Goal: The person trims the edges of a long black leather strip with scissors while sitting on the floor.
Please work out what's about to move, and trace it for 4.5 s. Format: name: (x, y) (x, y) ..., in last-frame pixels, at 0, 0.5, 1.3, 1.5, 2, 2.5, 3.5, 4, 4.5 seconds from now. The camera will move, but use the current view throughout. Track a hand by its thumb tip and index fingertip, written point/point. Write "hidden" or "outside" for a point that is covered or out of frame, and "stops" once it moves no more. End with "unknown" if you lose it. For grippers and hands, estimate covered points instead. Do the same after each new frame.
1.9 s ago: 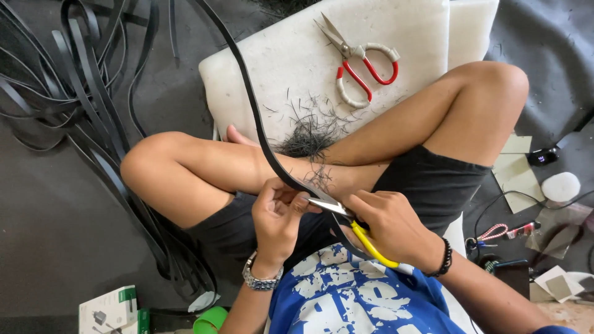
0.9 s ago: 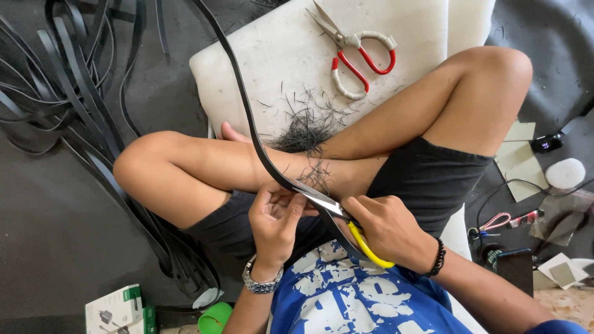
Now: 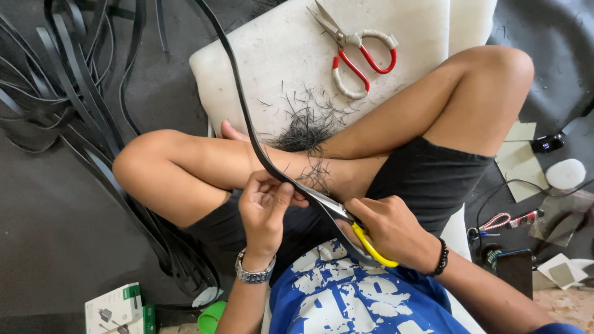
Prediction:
long black leather strip: (261, 156) (266, 157) (273, 158) (274, 158) (290, 159) (267, 159) (264, 159) (271, 158) (270, 156)
left hand: (288, 185)/(285, 177) (297, 191)/(294, 185) (306, 197)/(302, 191) (305, 198)/(303, 190) (300, 192)/(301, 182) (290, 186)/(283, 172) (291, 189)/(285, 175) (298, 193)/(292, 180) (300, 195)/(295, 183)
right hand: (341, 225)/(346, 216) (342, 225)/(344, 213) (343, 222)/(346, 214) (343, 222)/(346, 214) (338, 224)/(339, 229) (338, 219)/(344, 211) stops

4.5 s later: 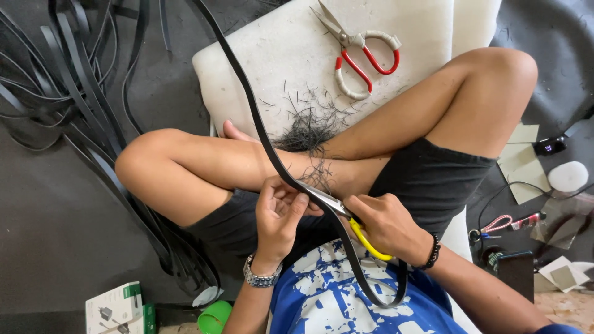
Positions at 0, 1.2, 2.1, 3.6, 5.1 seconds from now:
long black leather strip: (272, 156) (266, 155) (263, 157) (278, 160) (292, 155)
scissors with yellow and red handles: (349, 216) (364, 211) (361, 223) (350, 213) (403, 208)
left hand: (302, 195)/(297, 184) (300, 190)/(292, 176) (283, 173)/(278, 162) (308, 192)/(303, 179) (316, 186)/(310, 168)
right hand: (347, 218)/(347, 214) (347, 215)/(349, 221) (351, 225)/(354, 223) (354, 212)/(349, 212) (387, 217)/(392, 213)

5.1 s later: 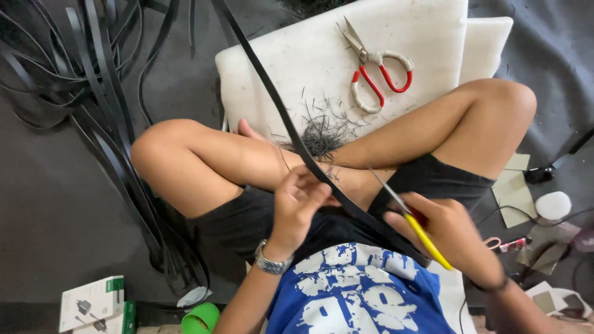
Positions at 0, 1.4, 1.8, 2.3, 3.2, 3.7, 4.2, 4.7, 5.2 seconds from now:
long black leather strip: (304, 156) (266, 160) (266, 161) (266, 159) (273, 162) (283, 163) (282, 164) (280, 164) (289, 166)
scissors with yellow and red handles: (407, 214) (351, 212) (351, 212) (350, 213) stops
left hand: (326, 188)/(320, 170) (300, 182)/(290, 171) (300, 182)/(291, 172) (301, 183)/(292, 173) (303, 189)/(294, 179) (309, 194)/(300, 179) (302, 187)/(297, 175) (302, 186)/(297, 179) (313, 193)/(305, 179)
right hand: (391, 221)/(396, 219) (343, 217)/(348, 206) stops

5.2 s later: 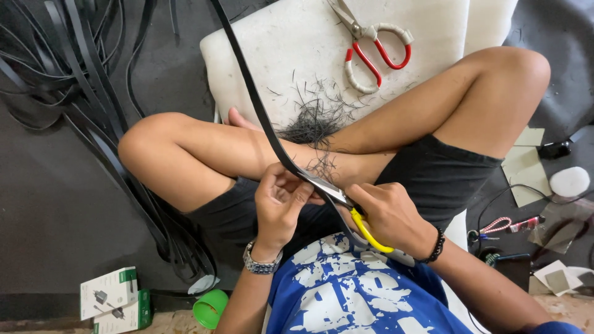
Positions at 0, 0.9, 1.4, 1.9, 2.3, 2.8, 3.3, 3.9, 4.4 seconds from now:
left hand: (308, 184)/(300, 169) (296, 174)/(290, 163) (300, 175)/(294, 165) (299, 177)/(283, 149) (307, 182)/(291, 151) (296, 170)/(290, 155) (295, 171)/(289, 160) (306, 178)/(299, 166) (309, 180)/(303, 169)

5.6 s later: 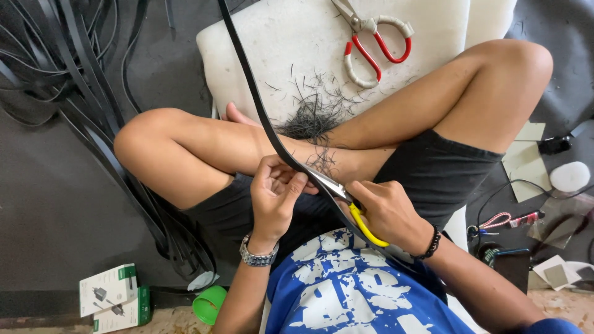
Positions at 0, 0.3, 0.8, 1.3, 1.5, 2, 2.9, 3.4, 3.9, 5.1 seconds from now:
left hand: (304, 173)/(295, 162) (307, 175)/(299, 164) (307, 176)/(300, 165) (313, 179)/(307, 168) (306, 174)/(299, 157) (293, 164)/(292, 157) (300, 170)/(301, 164) (302, 172)/(305, 165) (291, 163)/(290, 158) (302, 171)/(302, 167)

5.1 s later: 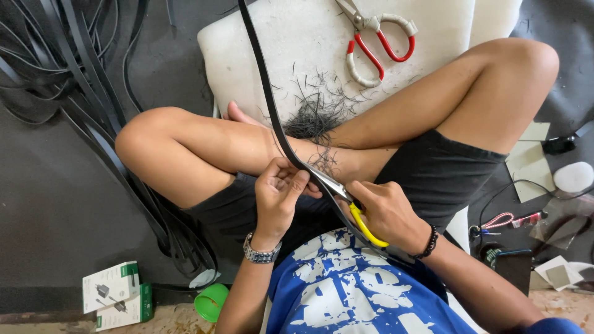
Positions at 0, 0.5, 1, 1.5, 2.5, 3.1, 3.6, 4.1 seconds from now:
long black leather strip: (291, 156) (290, 156) (287, 157) (289, 157) (294, 156) (321, 178) (314, 144) (290, 112)
scissors with yellow and red handles: (349, 200) (351, 203) (348, 202) (349, 202) (350, 198) (387, 147) (379, 142) (379, 142)
left hand: (303, 172)/(303, 168) (294, 163)/(294, 158) (292, 164)/(293, 160) (295, 166)/(296, 163) (306, 171)/(308, 170) (281, 146)/(288, 138) (253, 91)/(262, 76) (250, 60)/(246, 31)
right hand: (342, 204)/(345, 198) (342, 205)/(345, 199) (342, 204)/(343, 197) (343, 203)/(344, 197) (346, 203)/(351, 198) (378, 161)/(392, 144) (345, 162)/(337, 189) (356, 185)/(349, 201)

